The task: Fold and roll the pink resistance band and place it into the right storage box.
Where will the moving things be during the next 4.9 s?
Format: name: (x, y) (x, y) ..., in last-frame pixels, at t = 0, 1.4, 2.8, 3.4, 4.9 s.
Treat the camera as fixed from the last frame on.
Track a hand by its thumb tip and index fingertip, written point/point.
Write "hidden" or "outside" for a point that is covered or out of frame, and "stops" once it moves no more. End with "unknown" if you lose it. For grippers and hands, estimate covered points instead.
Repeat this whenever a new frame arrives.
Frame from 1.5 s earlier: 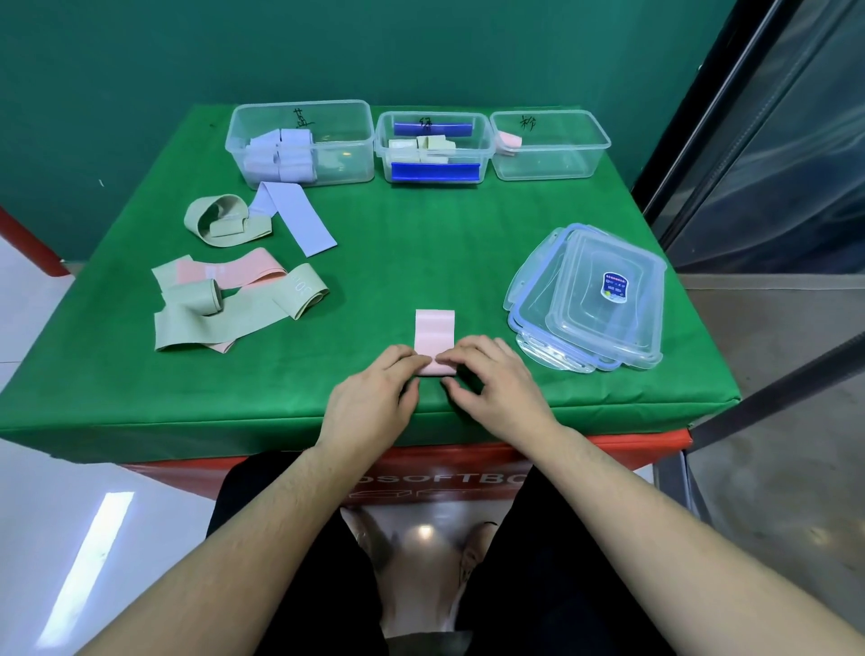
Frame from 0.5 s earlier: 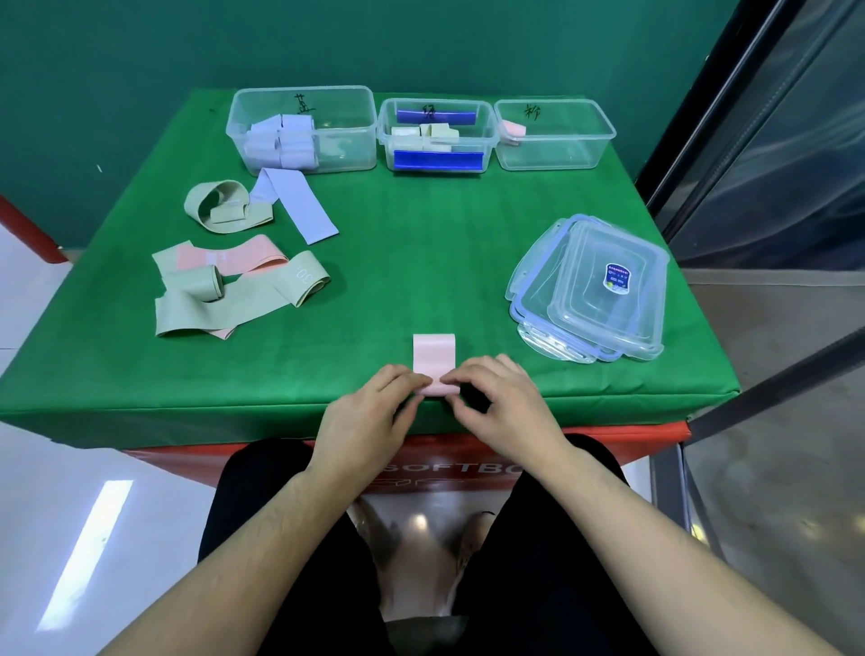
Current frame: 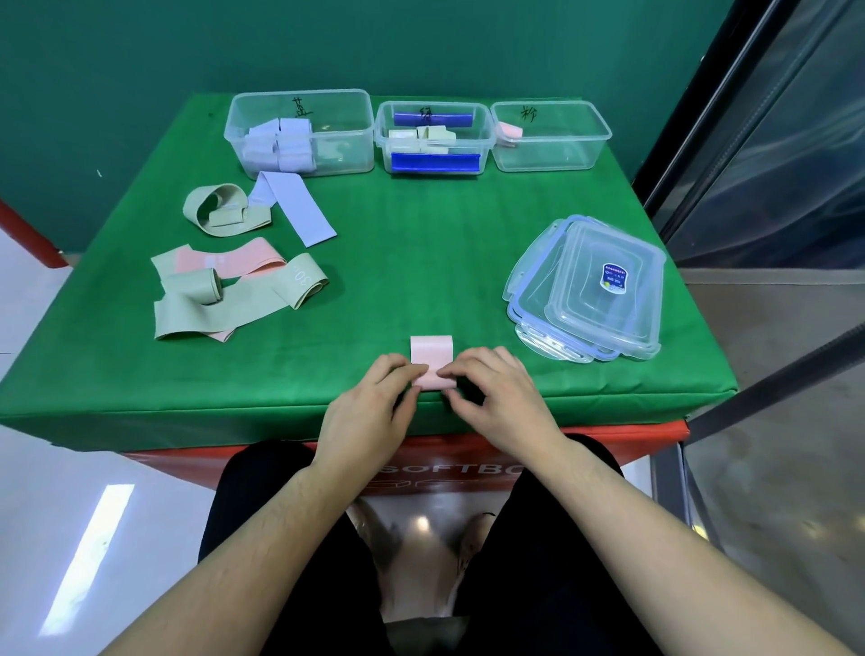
pink resistance band: (432, 365) (431, 348) (438, 312) (467, 241) (521, 128)
left hand: (419, 388)/(424, 365) (412, 372)/(423, 347) (421, 311)/(429, 298) (452, 236)/(468, 251) (508, 105)/(519, 107)
right hand: (448, 389)/(442, 372) (446, 362)/(439, 340) (437, 316)/(440, 299) (463, 256)/(466, 220) (530, 132)/(532, 132)

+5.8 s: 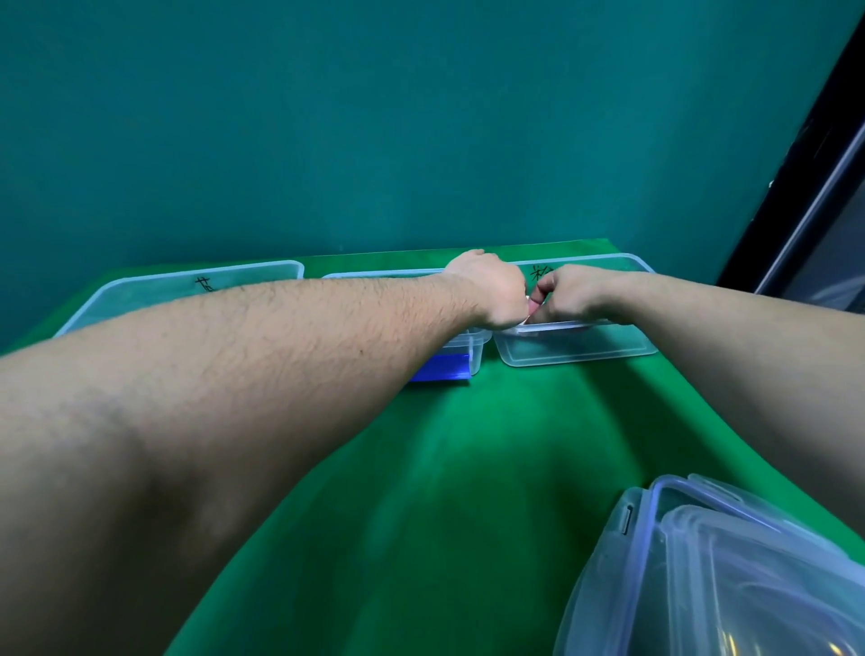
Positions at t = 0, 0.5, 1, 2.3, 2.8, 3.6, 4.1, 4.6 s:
left hand: (517, 295)/(509, 309) (517, 290)/(508, 306) (517, 294)/(506, 309) (518, 295)/(516, 304) (528, 289)/(524, 293) (321, 529)/(352, 488) outside/(48, 626) outside
right hand: (527, 324)/(533, 319) (523, 324)/(534, 312) (525, 327)/(533, 320) (527, 327)/(542, 319) (528, 313)/(561, 313) (342, 509)/(374, 517) (113, 615)/(173, 631) outside

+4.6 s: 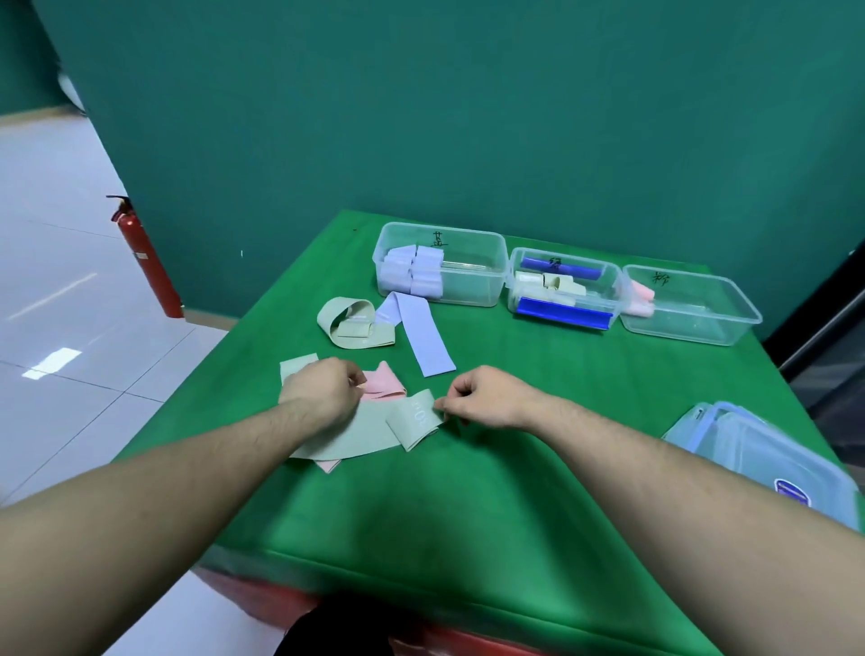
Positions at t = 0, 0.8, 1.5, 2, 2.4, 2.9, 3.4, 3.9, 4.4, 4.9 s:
pink resistance band: (380, 384) (525, 471) outside (730, 611) (601, 518) (564, 454) (575, 454) (580, 465) stops
pale green resistance band: (370, 427) (343, 461) stops
left hand: (358, 387)/(362, 380) (535, 349)/(542, 338) (713, 455)/(805, 389) (712, 447)/(693, 429) (594, 392)/(595, 383) (551, 357)/(545, 352) (551, 483)/(564, 469) (562, 562)/(570, 549) (565, 544)/(571, 540) (565, 550)/(561, 542)
right hand: (436, 402)/(450, 419) (521, 370)/(517, 327) (756, 440)/(683, 441) (724, 478)/(706, 440) (618, 459)/(619, 460) (579, 397)/(575, 404) (571, 499)/(563, 483) (591, 561)/(588, 538) (586, 541)/(585, 540) (581, 556)/(581, 544)

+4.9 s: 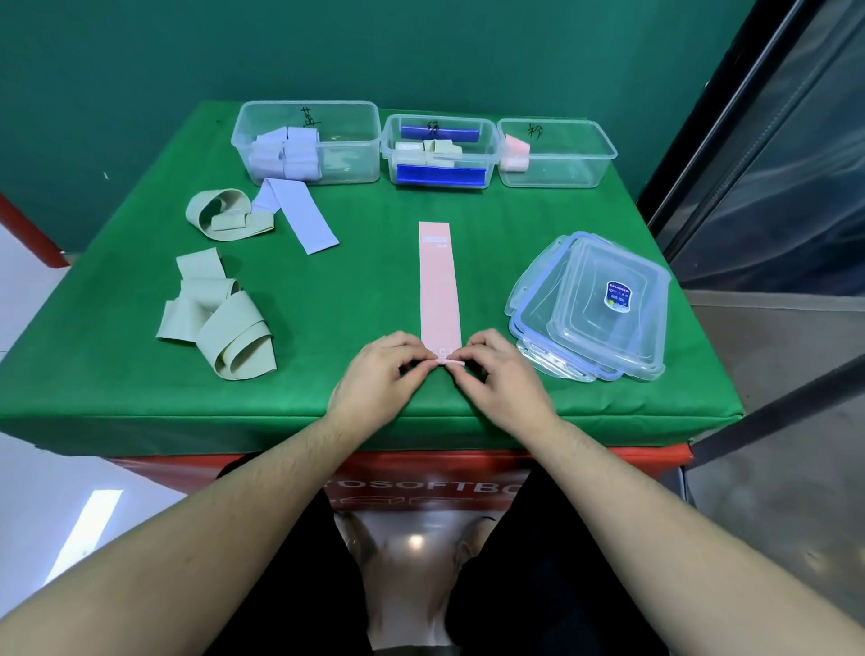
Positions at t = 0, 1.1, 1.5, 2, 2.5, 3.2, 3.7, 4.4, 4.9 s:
left hand: (435, 363)/(433, 359) (434, 354)/(432, 349) (429, 356)/(435, 349) (437, 355)/(432, 346) (434, 363)/(433, 349) (433, 359)/(433, 340) (431, 355)/(433, 346) (429, 346)/(433, 333) (425, 343)/(430, 332)
right hand: (448, 365)/(451, 358) (448, 362)/(447, 343) (454, 359)/(446, 347) (451, 361)/(446, 344) (452, 361)/(447, 354) (451, 354)/(448, 344) (452, 361)/(448, 348) (450, 351)/(444, 340) (445, 346)/(442, 334)

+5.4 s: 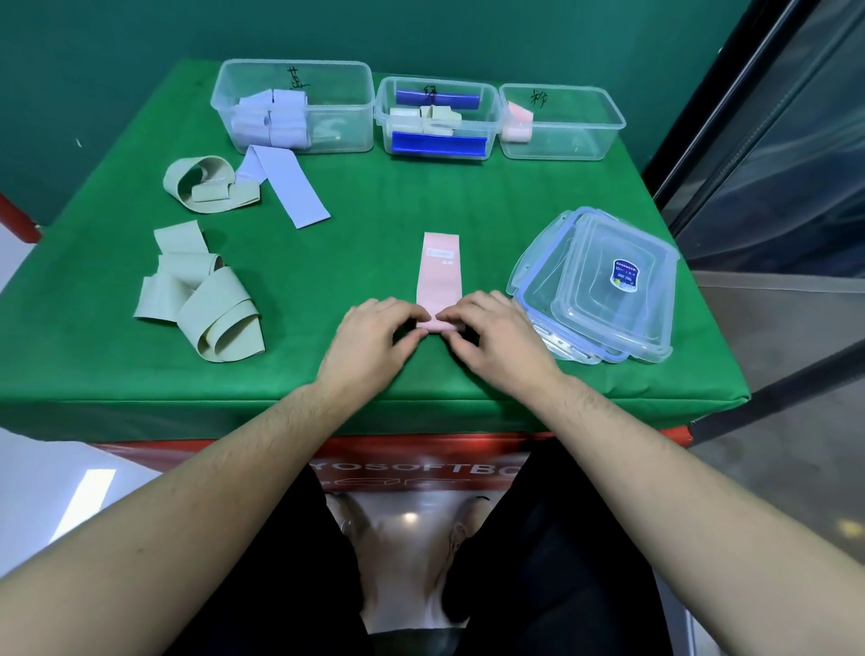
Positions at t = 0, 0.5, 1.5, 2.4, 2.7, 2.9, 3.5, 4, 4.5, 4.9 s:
pink resistance band: (439, 283) (448, 319) (448, 309) (448, 303) (441, 333) (441, 343) (442, 336) (441, 331) stops
left hand: (424, 332)/(425, 320) (431, 365)/(430, 353) (432, 355)/(435, 339) (436, 339)/(437, 325) (427, 375)/(428, 360) (427, 385)/(425, 371) (422, 377)/(427, 360) (423, 356)/(428, 338) (425, 347)/(430, 332) (428, 352)/(431, 332)
right hand: (445, 332)/(441, 319) (452, 370)/(451, 356) (452, 356)/(447, 339) (453, 343)/(447, 327) (452, 375)/(445, 359) (453, 386)/(444, 368) (447, 376)/(442, 355) (447, 365)/(445, 348) (447, 357)/(443, 338) (448, 352)/(442, 329)

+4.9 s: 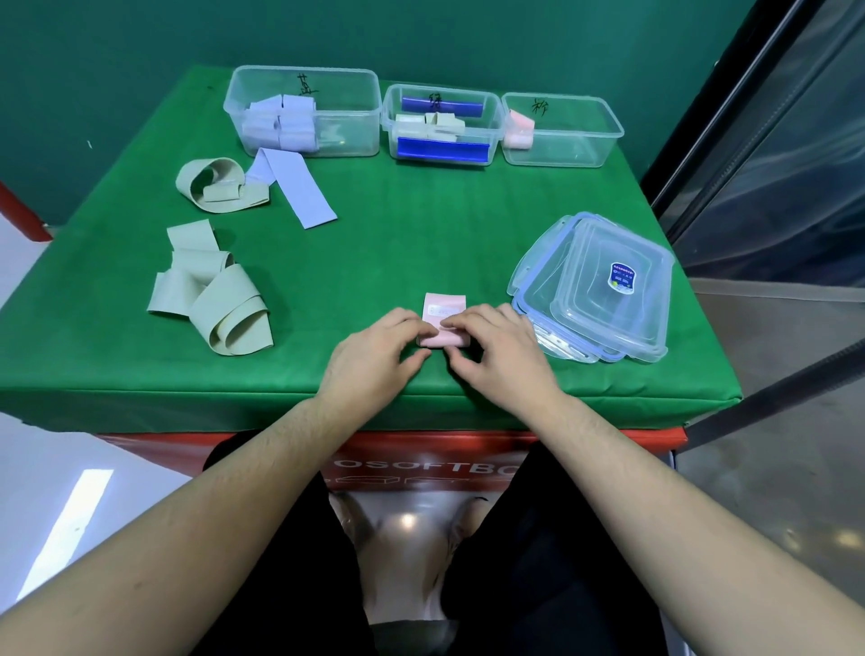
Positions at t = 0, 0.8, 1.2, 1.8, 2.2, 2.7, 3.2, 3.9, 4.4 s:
pink resistance band: (443, 322) (446, 358) (445, 355) (446, 346) (445, 343) (445, 325) (436, 334) (489, 253) (510, 203)
left hand: (431, 349)/(434, 330) (431, 379)/(430, 365) (434, 379)/(434, 357) (431, 368)/(435, 345) (433, 353)/(437, 330) (432, 325)/(431, 294) (439, 316)/(429, 300) (481, 248)/(486, 251) (505, 193)/(510, 198)
right hand: (450, 349)/(445, 327) (457, 383)/(452, 364) (455, 377)/(450, 360) (452, 362)/(449, 341) (454, 357)/(453, 334) (450, 333)/(450, 319) (428, 376)/(434, 295) (472, 271)/(489, 216) (504, 225)/(509, 187)

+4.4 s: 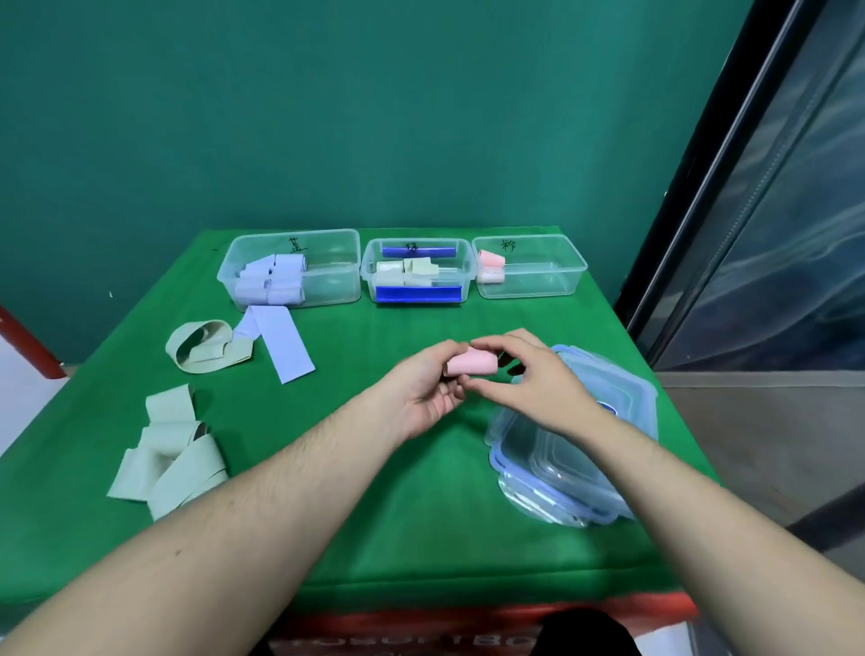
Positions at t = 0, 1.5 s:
pink resistance band: (472, 363) (499, 266)
left hand: (467, 351)/(472, 356) (493, 270)/(492, 266)
right hand: (467, 387)/(469, 349) (513, 277)/(504, 274)

